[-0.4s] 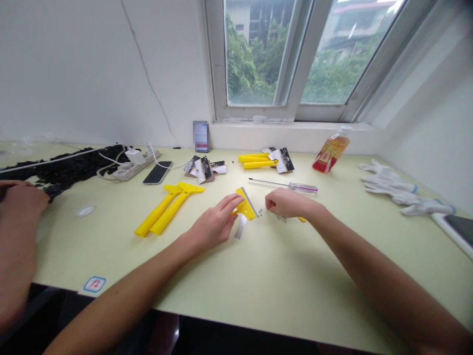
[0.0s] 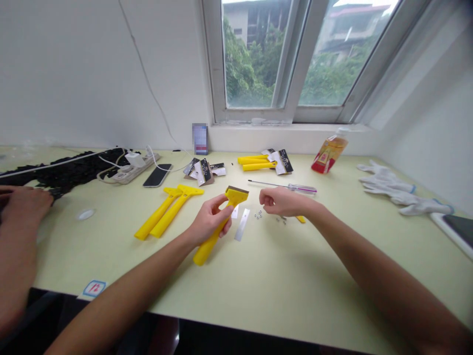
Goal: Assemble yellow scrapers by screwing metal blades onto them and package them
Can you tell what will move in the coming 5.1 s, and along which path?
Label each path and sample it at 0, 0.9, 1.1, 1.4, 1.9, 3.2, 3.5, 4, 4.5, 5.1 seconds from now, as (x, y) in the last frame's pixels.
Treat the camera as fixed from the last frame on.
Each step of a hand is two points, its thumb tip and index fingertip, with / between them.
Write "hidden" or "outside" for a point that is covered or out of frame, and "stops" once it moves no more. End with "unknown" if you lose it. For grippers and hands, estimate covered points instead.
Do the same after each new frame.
yellow scraper with metal blade: (220, 223) (223, 218) (229, 210) (238, 205) (236, 203) (222, 229) (216, 222) (215, 222) (216, 221) (216, 225)
left hand: (237, 206)/(240, 199) (238, 209)/(239, 195) (236, 213)/(242, 192) (232, 213)/(245, 196) (232, 214)/(245, 197) (233, 202)/(233, 197) (227, 197)/(222, 196) (227, 197)/(222, 195) (228, 198)/(223, 195) (229, 200)/(224, 198)
right hand: (268, 208)/(265, 208) (258, 189)/(261, 195) (260, 188)/(261, 193) (257, 195)/(255, 194) (249, 203)/(246, 201) (251, 192)/(249, 180) (291, 188)/(290, 187) (296, 189)/(293, 190) (291, 192)/(289, 194) (293, 197)/(291, 201)

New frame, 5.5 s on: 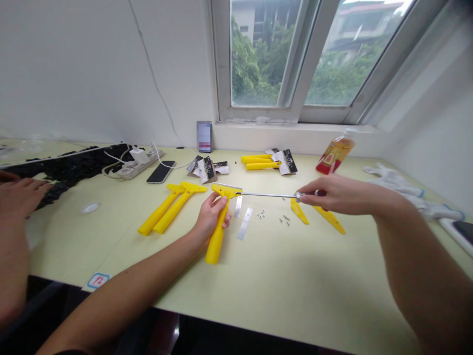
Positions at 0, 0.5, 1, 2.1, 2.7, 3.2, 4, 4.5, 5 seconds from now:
screwdriver with clear purple handle: (296, 196) (290, 195) (278, 179) (278, 177) (279, 176) (278, 171) (278, 173) stops
left hand: (233, 198)/(227, 197) (231, 198)/(225, 197) (226, 194)/(218, 195) stops
right hand: (298, 201)/(297, 204) (306, 204)/(301, 195) (302, 171)/(298, 157) (304, 170)/(302, 157) (306, 168)/(305, 143) (301, 166)/(302, 144) (296, 172)/(294, 151) (295, 169)/(295, 150) (299, 162)/(298, 155)

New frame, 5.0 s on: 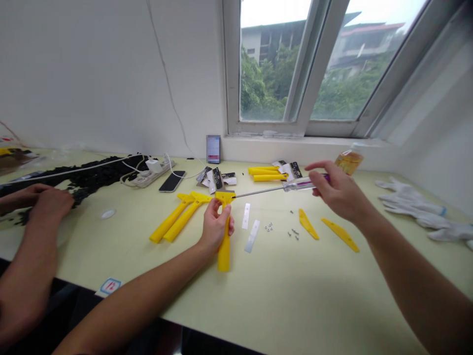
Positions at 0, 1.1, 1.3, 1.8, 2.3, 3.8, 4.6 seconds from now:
yellow scraper with metal blade: (225, 230) (229, 234) (231, 235) (254, 222) (251, 217) stops
screwdriver with clear purple handle: (285, 187) (294, 197) stops
left hand: (234, 204)/(227, 204) (238, 208)/(234, 205) (241, 211)/(237, 208) (249, 230)/(261, 219) (241, 229)/(256, 224) (234, 231)/(255, 224) (241, 226)/(256, 220)
right hand: (307, 175)/(306, 168) (305, 201)/(302, 196) (293, 202)/(287, 198) (273, 220)/(271, 224) (274, 217)/(275, 221) (297, 225)/(294, 226) (294, 223)/(290, 226)

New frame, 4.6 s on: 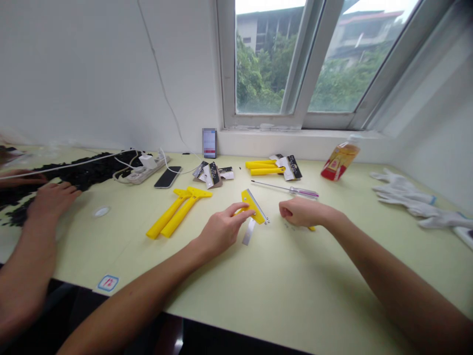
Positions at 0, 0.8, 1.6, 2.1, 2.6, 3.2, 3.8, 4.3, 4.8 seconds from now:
yellow scraper with metal blade: (249, 209) (251, 215) (250, 215) (248, 214) (247, 213) (248, 213) (248, 214) (244, 210) (237, 204)
left hand: (239, 220)/(254, 214) (240, 226)/(258, 223) (246, 225)/(257, 217) (245, 224)/(255, 217) (244, 223)/(253, 221) (245, 224)/(253, 223) (245, 226)/(254, 225) (240, 218)/(247, 217) (234, 211)/(240, 210)
right hand: (290, 216)/(286, 218) (275, 208)/(271, 213) (258, 222)/(259, 227) (254, 222)/(256, 224) (256, 219)/(257, 222) (253, 220)/(256, 223) (257, 220)/(257, 224) (259, 219)/(252, 223) (252, 231)/(250, 236)

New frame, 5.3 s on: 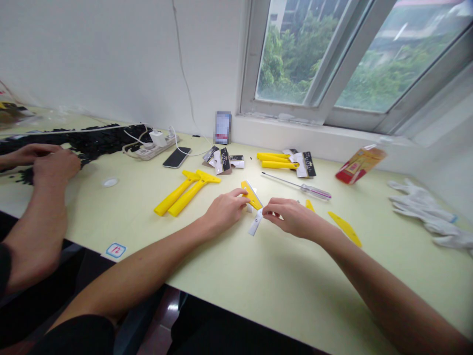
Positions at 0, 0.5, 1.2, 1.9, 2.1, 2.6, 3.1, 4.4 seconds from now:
yellow scraper with metal blade: (250, 197) (245, 193) (252, 197) (255, 199) (256, 198) (258, 199) (240, 218) (245, 226)
left hand: (244, 205)/(252, 204) (241, 201)/(247, 200) (246, 206)/(254, 205) (249, 210)/(258, 210) (247, 211)/(260, 210) (246, 210)/(262, 207) (258, 199)/(259, 190) (265, 211)/(263, 201)
right hand: (266, 215)/(263, 218) (259, 221)/(259, 224) (264, 207)/(263, 209) (263, 207)/(263, 209) (264, 206)/(263, 208) (270, 199)/(267, 201) (277, 197)/(271, 197) (269, 199)/(270, 199)

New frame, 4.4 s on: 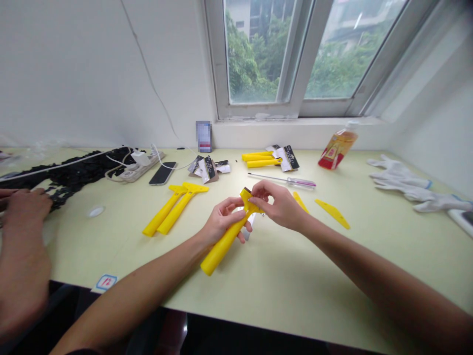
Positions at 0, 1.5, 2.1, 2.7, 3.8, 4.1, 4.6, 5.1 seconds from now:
yellow scraper with metal blade: (231, 231) (222, 219) (222, 219) (223, 223) (221, 217) stops
screwdriver with clear purple handle: (287, 180) (289, 186) (291, 189) hidden (285, 174) (279, 176) (274, 173) (274, 170)
left hand: (247, 212)/(247, 203) (235, 197)/(227, 193) (233, 197)/(228, 193) (233, 196)/(228, 194) (229, 193)/(222, 191) (226, 192)/(221, 190) stops
right hand: (251, 200)/(253, 199) (290, 189)/(300, 190) (292, 190)/(302, 197) unknown

